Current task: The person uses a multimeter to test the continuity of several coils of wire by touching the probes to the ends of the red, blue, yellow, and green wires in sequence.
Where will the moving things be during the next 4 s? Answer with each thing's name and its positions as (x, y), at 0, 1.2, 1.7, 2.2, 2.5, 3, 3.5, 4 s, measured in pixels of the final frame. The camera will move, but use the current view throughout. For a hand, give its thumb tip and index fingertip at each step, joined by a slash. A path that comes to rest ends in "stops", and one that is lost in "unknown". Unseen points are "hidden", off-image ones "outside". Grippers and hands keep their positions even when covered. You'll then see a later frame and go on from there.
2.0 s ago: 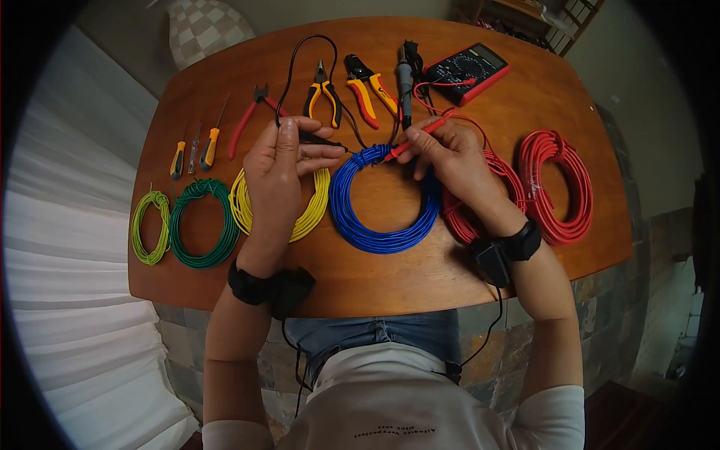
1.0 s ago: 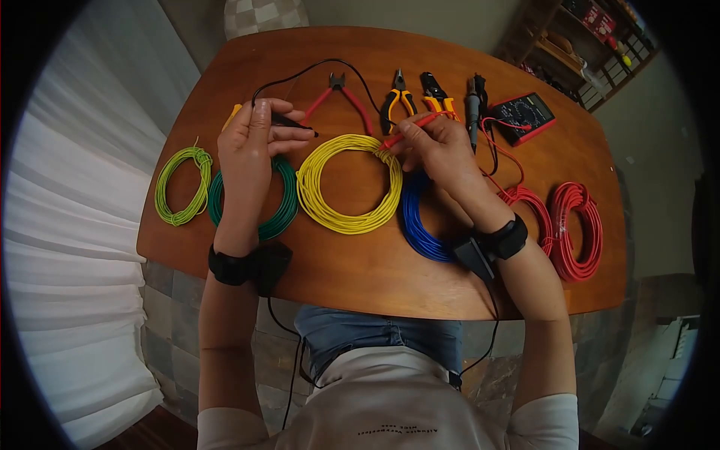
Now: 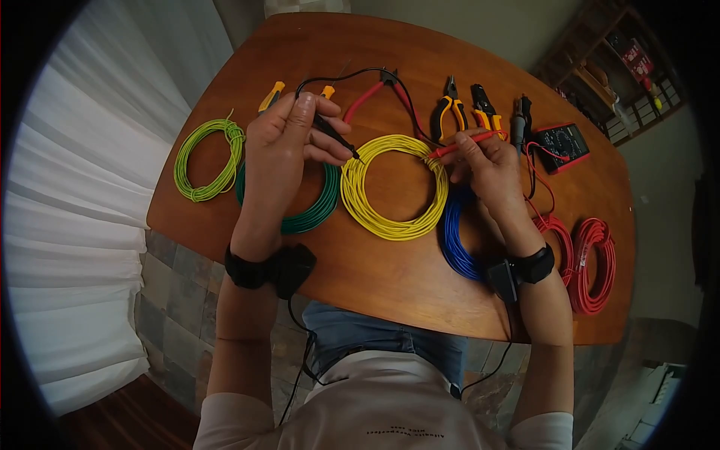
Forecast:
black multimeter probe: (331, 132) (322, 123) (329, 127) (329, 131) (332, 134) (337, 137) (250, 103) (226, 106)
red multimeter probe: (461, 144) (473, 143) (466, 147) (468, 146) (469, 146) (468, 145) (386, 118) (316, 110)
left hand: (307, 94)/(335, 112) (289, 89)/(321, 101) (301, 92)/(330, 107) (308, 96)/(334, 113) unknown
right hand: (461, 134)/(451, 146) (476, 132)/(466, 140) (464, 137)/(456, 145) unknown

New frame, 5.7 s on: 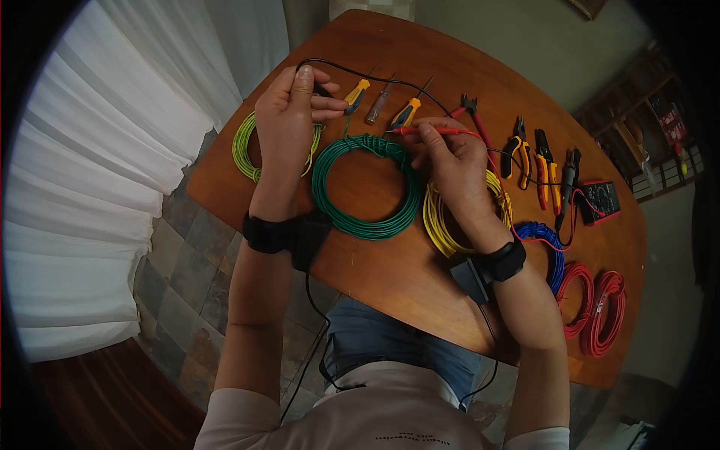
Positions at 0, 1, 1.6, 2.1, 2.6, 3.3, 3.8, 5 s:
black multimeter probe: (322, 91) (319, 88) (321, 92) (321, 92) (316, 87) (303, 71) (297, 72) (294, 70)
red multimeter probe: (425, 130) (428, 129) (427, 132) (426, 131) (447, 121) (358, 110) stops
left hand: (309, 68)/(328, 80) (302, 67)/(324, 77) (306, 70)/(326, 81) (304, 70)/(325, 81) (296, 64)/(320, 74) (294, 50)/(310, 61) (288, 51)/(305, 61) (282, 51)/(302, 59)
right hand: (424, 124)/(417, 125) (427, 126)/(417, 124) (424, 127)/(416, 125) (423, 127)/(416, 125) (439, 120)/(430, 113) (349, 107)/(345, 112) stops

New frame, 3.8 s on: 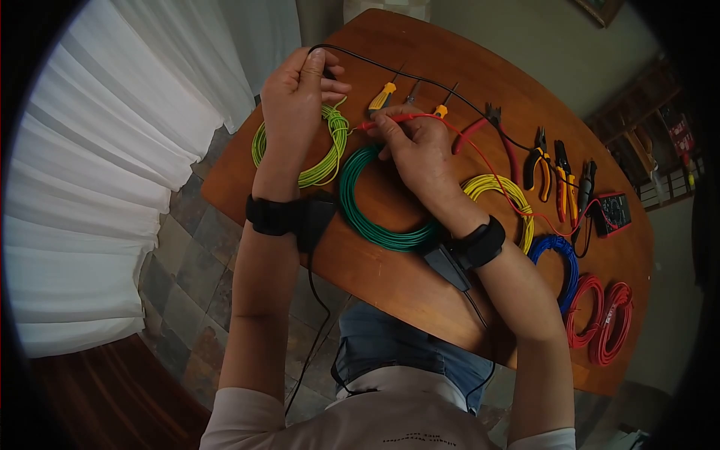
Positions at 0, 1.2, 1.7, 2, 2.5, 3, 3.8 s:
right hand: (380, 117)/(374, 121) (386, 116)/(379, 119) (384, 117)/(378, 121) (383, 118)/(376, 122) (383, 118)/(376, 122) (381, 120)/(377, 121) (395, 113)/(387, 112)

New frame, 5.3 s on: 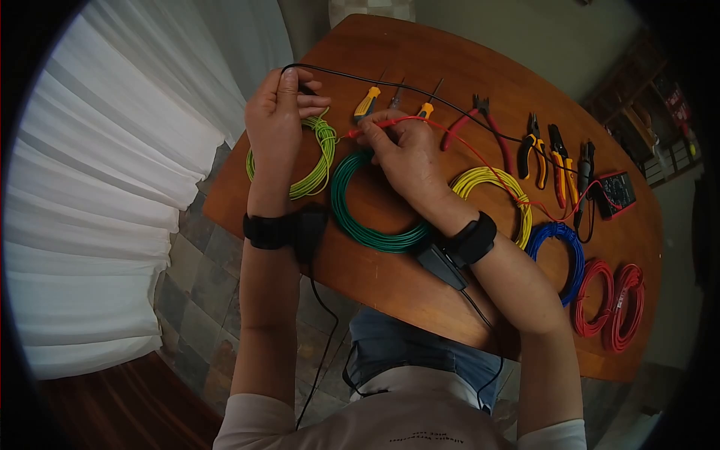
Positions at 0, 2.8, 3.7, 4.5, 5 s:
black multimeter probe: hidden hidden (306, 89) (320, 92) (334, 101)
red multimeter probe: (377, 126) (377, 127) (377, 127) (404, 109) (447, 132)
right hand: (365, 125)/(364, 126) (365, 127)/(364, 127) (366, 125)/(363, 126) (402, 103)/(392, 109) (442, 125)/(436, 130)

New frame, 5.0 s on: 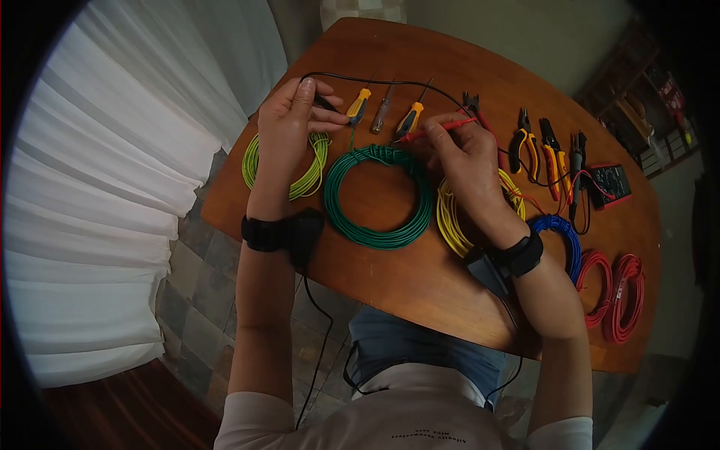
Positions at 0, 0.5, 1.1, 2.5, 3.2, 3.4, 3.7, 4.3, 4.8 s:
black multimeter probe: (324, 103) (323, 102) (323, 101) (325, 104) (323, 105) (322, 102) (322, 102) (314, 95) (462, 156)
red multimeter probe: (434, 129) (432, 129) (433, 130) (435, 131) (436, 132) (437, 133) (437, 132) (469, 115) (549, 186)
left hand: (308, 79)/(329, 91) (307, 79)/(327, 90) (307, 79)/(328, 90) (306, 80)/(328, 92) (304, 79)/(327, 92) (305, 78)/(327, 91) (304, 79)/(327, 90) (290, 74)/(317, 81) (451, 115)/(463, 138)
right hand: (429, 123)/(424, 128) (429, 121)/(421, 127) (429, 123)/(420, 129) (430, 125)/(424, 129) (431, 127)/(425, 130) (432, 128)/(424, 131) (433, 129)/(425, 131) (467, 112)/(459, 115) (555, 181)/(542, 180)

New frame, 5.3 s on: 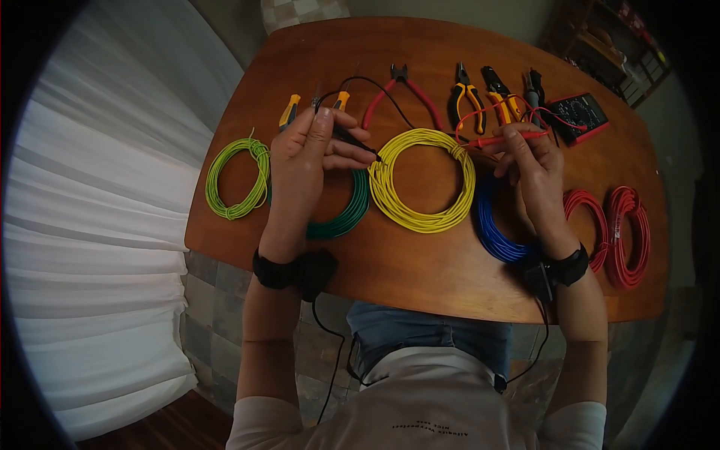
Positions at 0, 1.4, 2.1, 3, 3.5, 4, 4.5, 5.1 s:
black multimeter probe: (350, 138) hidden (346, 136) (351, 139) (350, 126) (497, 138) (498, 143) (499, 144)
red multimeter probe: (506, 138) (494, 141) (500, 139) (494, 142) (565, 121) (568, 172) (564, 173) (560, 173)
right hand: (511, 129)/(500, 131) (492, 134)/(483, 137) (500, 133)/(490, 132) (492, 137)/(483, 138) (565, 114)/(553, 110) (573, 164)/(558, 165) (566, 164)/(553, 169) (561, 165)/(550, 167)

